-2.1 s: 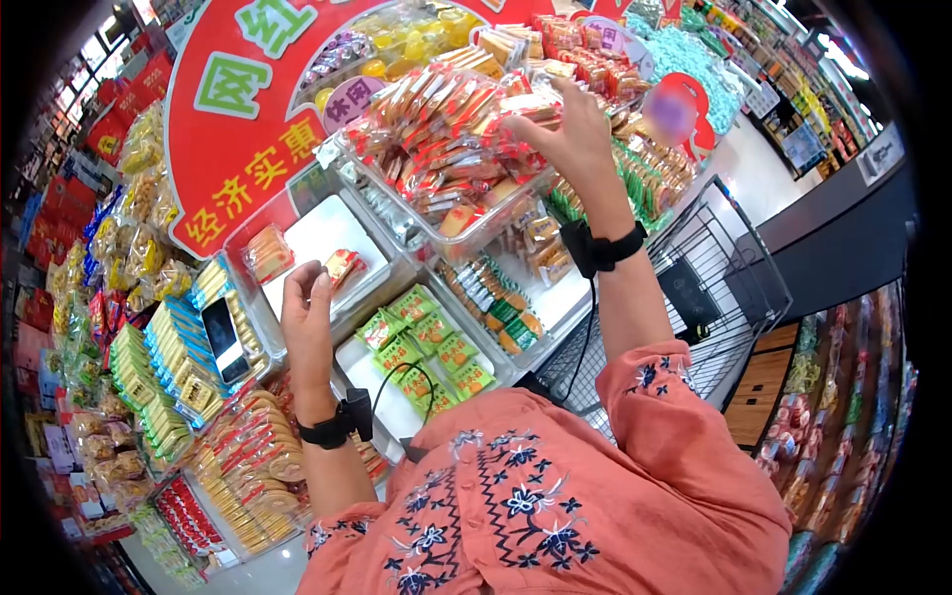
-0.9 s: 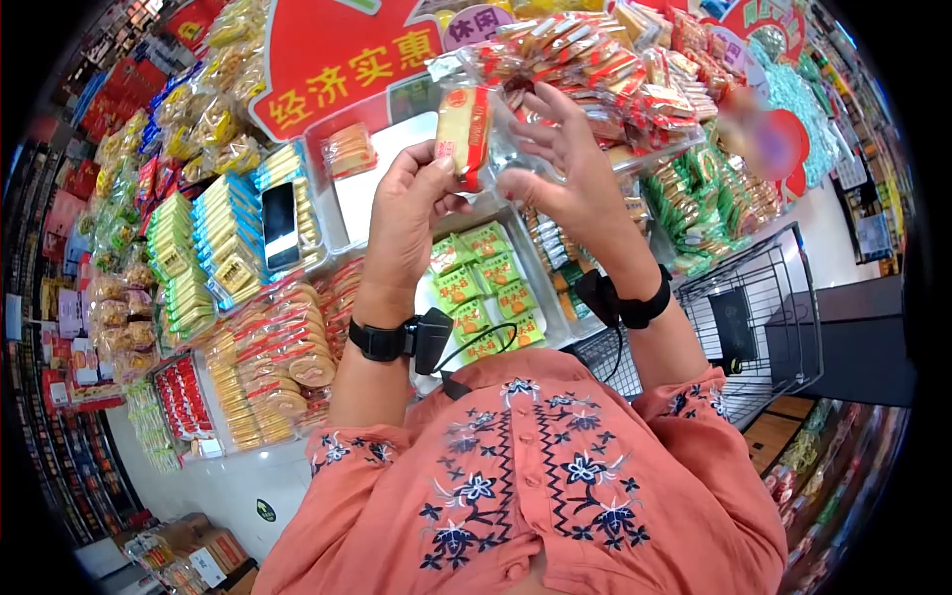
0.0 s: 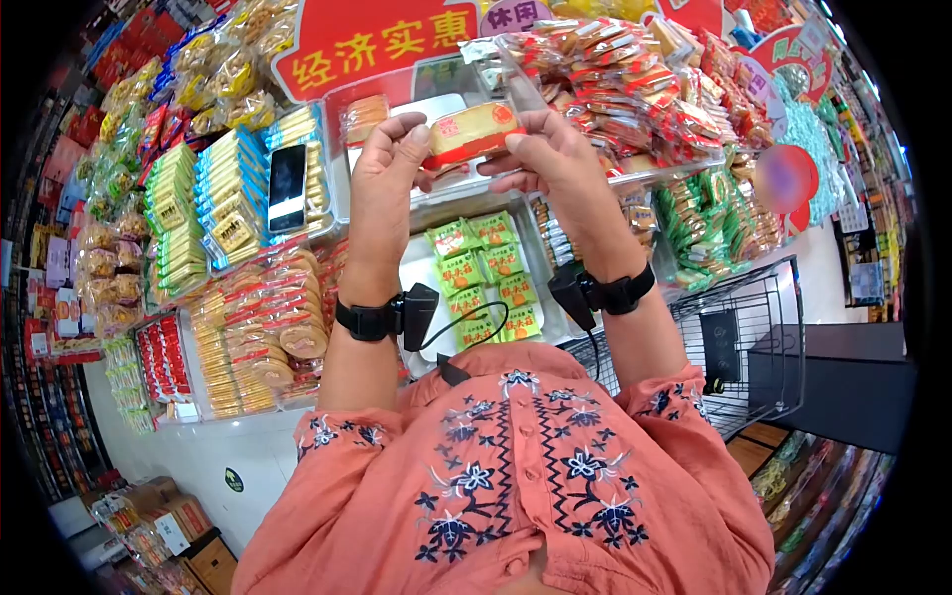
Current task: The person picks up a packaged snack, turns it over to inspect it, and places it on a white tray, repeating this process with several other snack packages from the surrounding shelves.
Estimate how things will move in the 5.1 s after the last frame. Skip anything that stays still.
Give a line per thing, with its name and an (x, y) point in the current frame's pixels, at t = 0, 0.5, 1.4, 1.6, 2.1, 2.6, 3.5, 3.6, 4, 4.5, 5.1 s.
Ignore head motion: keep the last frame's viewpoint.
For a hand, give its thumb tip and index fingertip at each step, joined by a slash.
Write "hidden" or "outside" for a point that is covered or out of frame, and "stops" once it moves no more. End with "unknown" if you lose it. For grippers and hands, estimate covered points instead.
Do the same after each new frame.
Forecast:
red and yellow snack packet: (472, 132) (461, 141) (451, 153) (452, 150) (442, 162) (464, 163) (441, 153) stops
red and yellow snack packet: hidden hidden hidden hidden hidden hidden (703, 113) (703, 113) (698, 115) (704, 107) (474, 169)
left hand: (422, 130)/(427, 119) (408, 135)/(415, 129) (400, 147)/(407, 144) (401, 149)/(404, 147) (395, 152)/(411, 141) (430, 168)/(434, 160) (415, 144)/(399, 137) (417, 145)/(401, 138) (427, 167)/(414, 160) (433, 172)/(422, 166) (405, 159)/(440, 164)
right hand: (514, 136)/(508, 126) (499, 145)/(492, 139) (482, 153)/(478, 151) (477, 152)/(475, 144) (477, 186)/(455, 166) (487, 164)/(482, 153) (720, 138)/(715, 128) (730, 131)/(741, 123) (682, 118)/(716, 105) (720, 112)/(732, 99) (517, 160)/(507, 139)

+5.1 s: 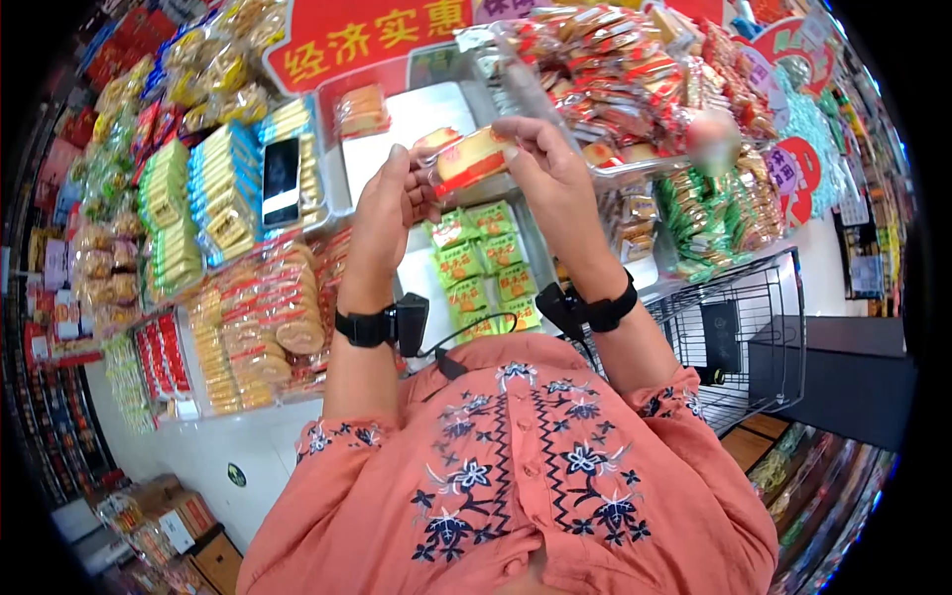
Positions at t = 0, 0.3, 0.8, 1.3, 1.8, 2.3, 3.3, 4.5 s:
red and yellow snack packet: (470, 159) (457, 160) (456, 164) (454, 167) (456, 167) (454, 165) (457, 173) (434, 130)
left hand: (399, 150)/(435, 155) (409, 166)/(420, 158) (411, 168)/(421, 160) (409, 170)/(420, 163) (420, 175)/(423, 165) (419, 174)/(417, 158) (429, 180)/(425, 166) (405, 136)/(390, 127)
right hand: (515, 150)/(504, 128) (497, 154)/(484, 132) (494, 159)/(483, 138) (490, 163)/(482, 142) (491, 162)/(486, 139) (490, 164)/(480, 142) (499, 168)/(490, 154) (675, 153)/(667, 141)

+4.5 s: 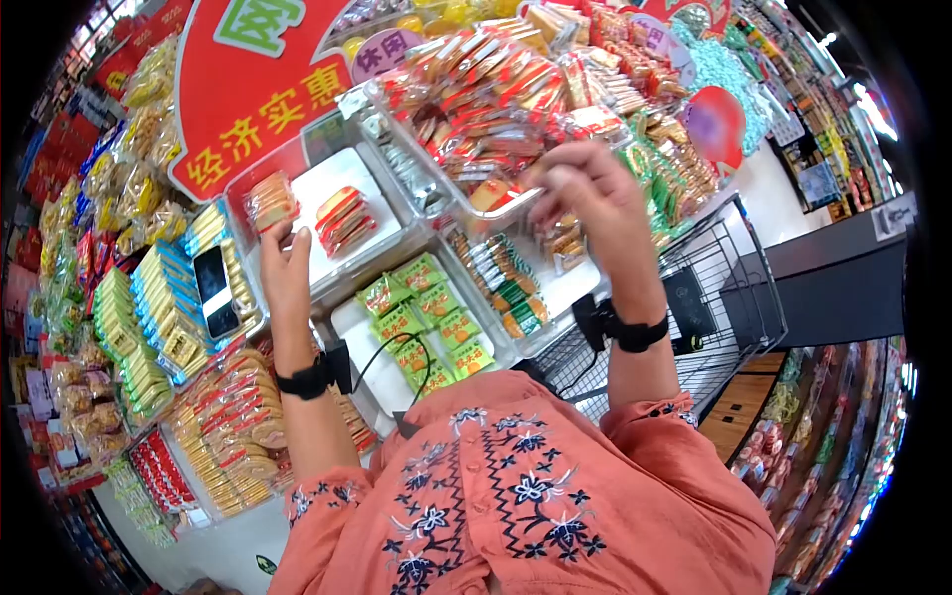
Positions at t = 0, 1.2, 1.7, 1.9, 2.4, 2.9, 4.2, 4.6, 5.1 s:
red and yellow snack packet: (593, 122) (499, 175) (354, 260) (346, 250) (358, 257) (363, 252) (359, 255) (358, 254) (352, 253)
left hand: (305, 230)/(292, 223) (342, 248)/(351, 240) (344, 264)/(350, 242) (334, 262)/(340, 240) (329, 262)/(347, 244) (331, 263)/(347, 252) (333, 262)/(346, 253) (333, 260)/(345, 254) (331, 256)/(338, 248)
right hand: (554, 179)/(546, 167) (495, 220)/(525, 132) (369, 304)/(372, 214) (379, 262)/(389, 205) (384, 234)/(377, 224) (392, 228)/(384, 221) (386, 229)/(383, 222) stops

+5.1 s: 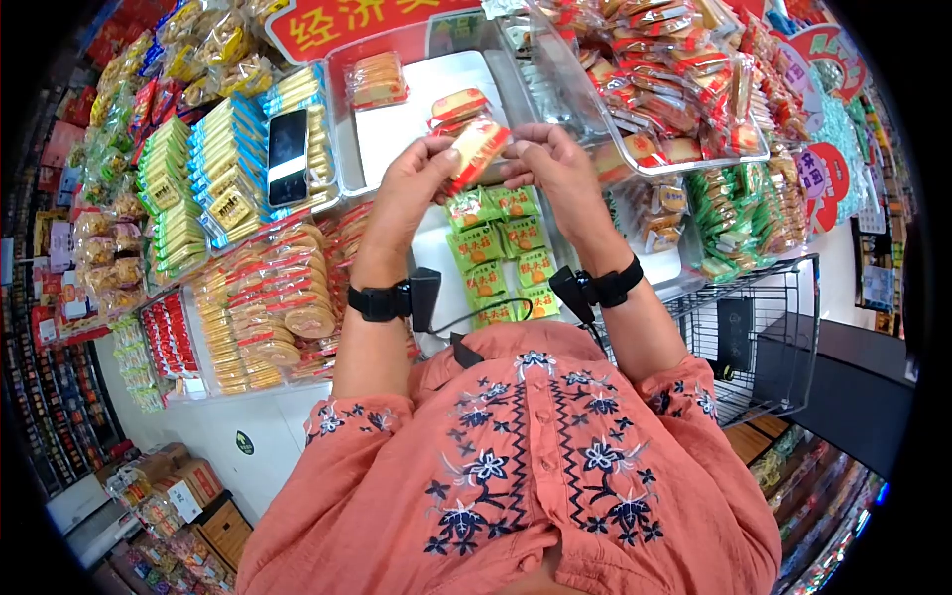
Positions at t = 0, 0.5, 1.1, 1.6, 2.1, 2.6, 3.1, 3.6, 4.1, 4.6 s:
red and yellow snack packet: (474, 153) (454, 88) (457, 98) (464, 104) (468, 108) (465, 113) (465, 111) (465, 111) (414, 114) (407, 134)
small stack of red and yellow snack packets: (455, 123) (455, 123) (455, 123) (458, 130) (453, 137) (449, 148) (450, 150) (443, 151) (403, 101) (398, 114)
left hand: (451, 149)/(457, 144) (439, 80)/(437, 81) (438, 93)/(437, 92) (454, 110)/(447, 106) (463, 124)/(444, 129) (464, 140)/(450, 146) (468, 141)/(451, 147) (464, 142)/(455, 142) (397, 136)/(389, 84) (387, 152)/(383, 93)
right hand: (523, 142)/(516, 136) (501, 122)/(502, 103) (494, 110)/(500, 93) (479, 108)/(492, 105) (471, 116)/(491, 108) (466, 123)/(488, 112) (468, 120)/(486, 111) (466, 121)/(482, 111) (461, 103)/(481, 107) (459, 124)/(478, 131)

